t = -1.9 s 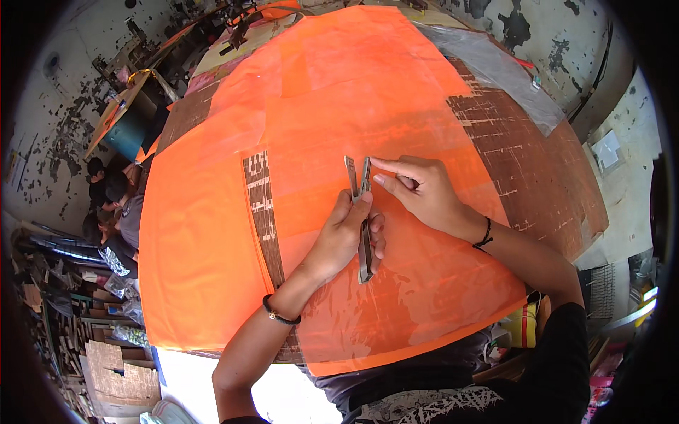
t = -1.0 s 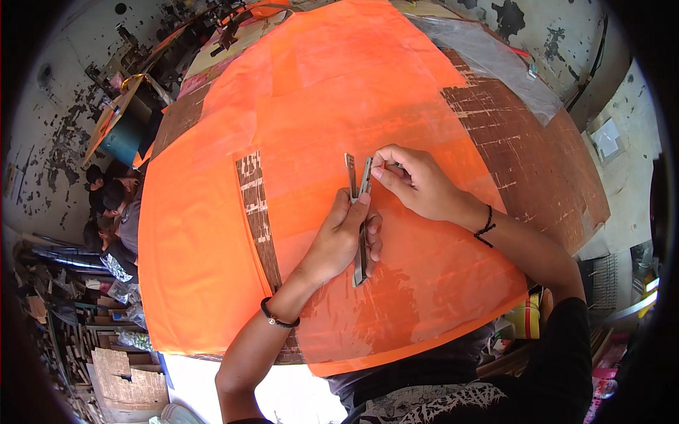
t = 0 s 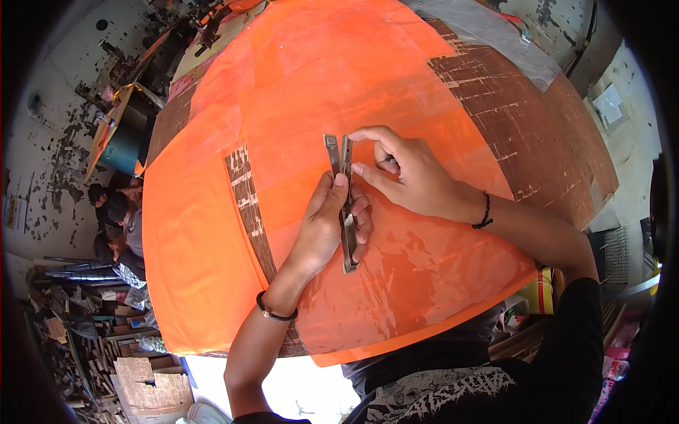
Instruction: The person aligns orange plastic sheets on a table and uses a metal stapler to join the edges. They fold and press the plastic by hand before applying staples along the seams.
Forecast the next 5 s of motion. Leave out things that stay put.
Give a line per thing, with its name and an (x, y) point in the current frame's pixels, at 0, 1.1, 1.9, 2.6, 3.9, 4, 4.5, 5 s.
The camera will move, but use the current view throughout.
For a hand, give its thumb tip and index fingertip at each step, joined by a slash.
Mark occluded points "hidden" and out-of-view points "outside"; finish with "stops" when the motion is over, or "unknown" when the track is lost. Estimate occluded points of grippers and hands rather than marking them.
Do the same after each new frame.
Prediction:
metal stapler: (346, 204) (348, 205) (343, 204) (335, 201) (349, 230) (349, 231) (353, 227) (351, 223)
strip of staples: hidden hidden (350, 177) (378, 159) hidden hidden hidden hidden
left hand: (342, 168)/(355, 188) (348, 171)/(353, 189) (337, 168)/(348, 186) (323, 164)/(352, 168) (350, 172)/(370, 221) (356, 175)/(371, 225) (364, 185)/(366, 230) (357, 178)/(361, 225)
right hand: (362, 166)/(361, 139) (357, 162)/(361, 150) (364, 185)/(372, 170) (383, 163)/(364, 149) (387, 211)/(371, 204) (389, 214)/(374, 208) (393, 226)/(381, 215) (383, 215)/(381, 203)

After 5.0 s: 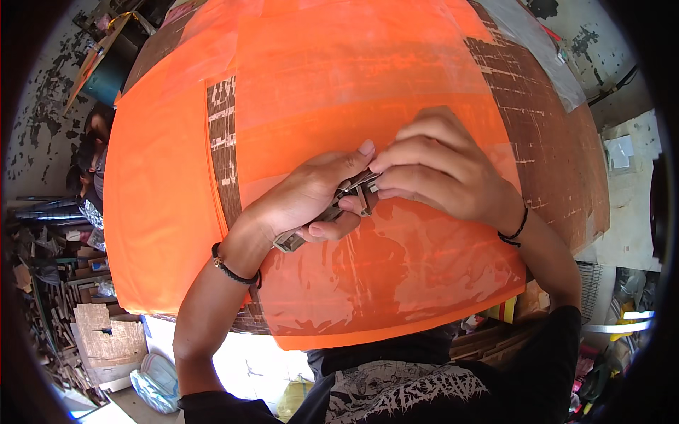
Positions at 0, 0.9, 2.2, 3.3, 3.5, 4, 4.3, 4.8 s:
metal stapler: (350, 191) (348, 188) (352, 191) (388, 192) (389, 195) (386, 203) (391, 206) (391, 212)
strip of staples: hidden hidden hidden (418, 126) (419, 133) (418, 168) (417, 185) (409, 202)
left hand: (371, 137)/(360, 195) (366, 149)/(368, 191) (366, 139)/(373, 179) (391, 199)/(390, 210) (395, 203)/(387, 217) (388, 225)/(390, 224) (393, 227)/(402, 218) (396, 230)/(397, 226)
right hand: (391, 189)/(394, 174) (393, 185)/(392, 169) (412, 140)/(413, 128) (422, 134)/(409, 124) (424, 141)/(404, 124) (428, 171)/(414, 158) (425, 194)/(417, 178) (427, 208)/(414, 191)

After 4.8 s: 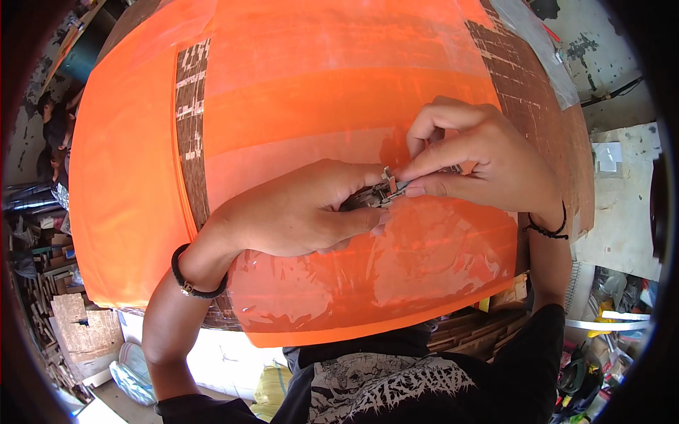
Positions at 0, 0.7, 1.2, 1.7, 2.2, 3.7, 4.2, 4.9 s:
metal stapler: (380, 194) (379, 185) (381, 135) (381, 128) (362, 165) (349, 147) (351, 133) (364, 133)
left hand: (384, 216)/(385, 210) (380, 215)/(393, 195) (389, 158)/(391, 122) (379, 141)/(381, 137) (371, 180)/(375, 152) (342, 166)/(359, 143) (343, 154)/(354, 122) (362, 146)/(366, 135)
right hand: (422, 193)/(408, 172) (424, 183)/(415, 167) (422, 124)/(424, 82) (409, 130)/(388, 74) (400, 170)/(392, 160) (405, 135)/(411, 124) (415, 117)/(413, 91) (410, 134)/(405, 110)

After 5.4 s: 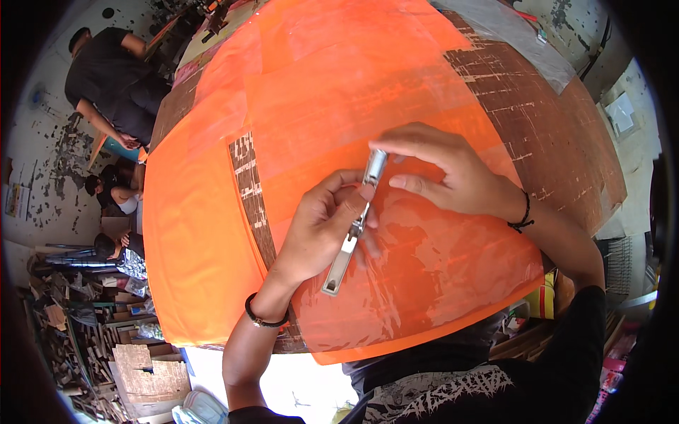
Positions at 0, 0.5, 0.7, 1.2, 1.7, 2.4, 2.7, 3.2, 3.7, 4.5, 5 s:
metal stapler: (356, 224) (365, 200) (379, 178) (403, 187) (407, 191) (415, 197) (596, 48) (570, 300) (519, 320) (550, 287) (451, 356)
orange plastic sheet with clear overlay: (388, 182) (388, 182) (388, 182) (388, 182) (388, 182) (388, 182) (388, 182) (388, 182) (398, 206) (400, 216) (402, 226)
left hand: (368, 187)/(376, 184) (347, 169)/(358, 148) (365, 177)/(376, 149) (396, 216)/(400, 174) (391, 221)/(400, 184) (393, 217)/(398, 174) (371, 202)/(379, 160) (322, 378)/(319, 371) (432, 333)/(433, 326) (443, 333)/(436, 325) (417, 337)/(426, 332)
right hand: (399, 183)/(378, 144) (391, 231)/(361, 151) (392, 206)/(380, 122) (400, 223)/(375, 163) (397, 222)/(385, 183) (396, 225)/(388, 194) (561, 78)/(556, 52) (559, 296)/(557, 298) (513, 323)/(511, 301) (541, 281)/(548, 265) (467, 338)/(447, 340)

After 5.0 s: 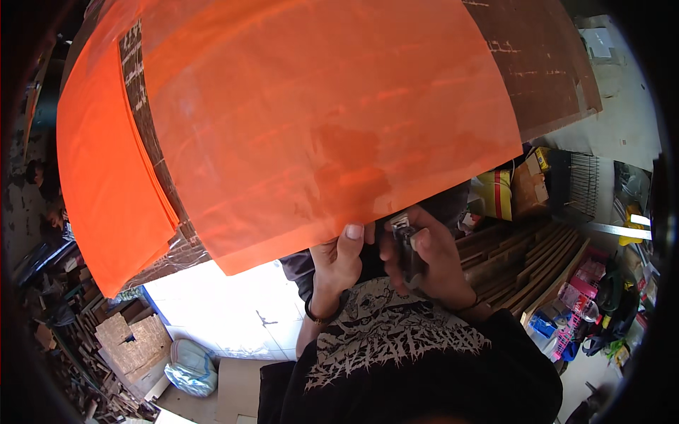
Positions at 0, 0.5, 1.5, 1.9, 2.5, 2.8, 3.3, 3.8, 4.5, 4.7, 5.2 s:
metal stapler: (405, 246) (390, 249) (389, 244) (389, 244) (415, 231) (544, 164) (507, 199) (465, 231) (486, 207) (439, 245) (406, 248)
orange plastic sheet with clear overlay: (324, 87) (323, 89) (323, 90) (324, 87) (318, 84) (327, 96) (422, 62) (397, 48) (383, 54) (377, 58) (366, 81)
left hand: (353, 218)/(366, 211) (350, 212)/(365, 207) (357, 211)/(372, 207) (359, 210)/(372, 205) (351, 215)/(363, 213) (342, 252)/(348, 258) (418, 177)/(424, 192) (345, 237)/(337, 215) (382, 216)/(399, 216) (371, 211)/(388, 212) (361, 227)/(370, 219)
right hand: (425, 219)/(397, 223) (402, 219)/(376, 218) (390, 214)/(375, 210) (392, 213)/(373, 209) (429, 199)/(390, 197) (563, 116)/(521, 104) (552, 202)/(555, 200) (437, 216)/(460, 193) (463, 195)/(474, 180) (458, 215)/(441, 202) (423, 226)/(390, 223)

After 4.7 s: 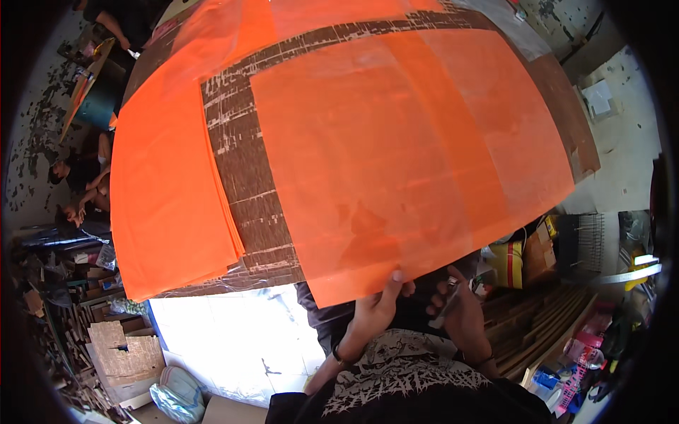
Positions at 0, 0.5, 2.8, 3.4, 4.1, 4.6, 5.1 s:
metal stapler: (448, 300) (420, 295) (606, 159) (580, 4) outside (390, 13) (395, 12)
orange plastic sheet with clear overlay: (408, 143) (397, 170) (510, 105) hidden outside outside outside
left hand: (395, 266)/(409, 268) (387, 277)/(394, 272) (367, 155)/(370, 125) outside (208, 40)/(209, 50) (178, 32)/(193, 32) (175, 11)/(181, 10)
right hand: (465, 275)/(452, 265) (434, 277)/(409, 277) (605, 130)/(603, 122) unknown

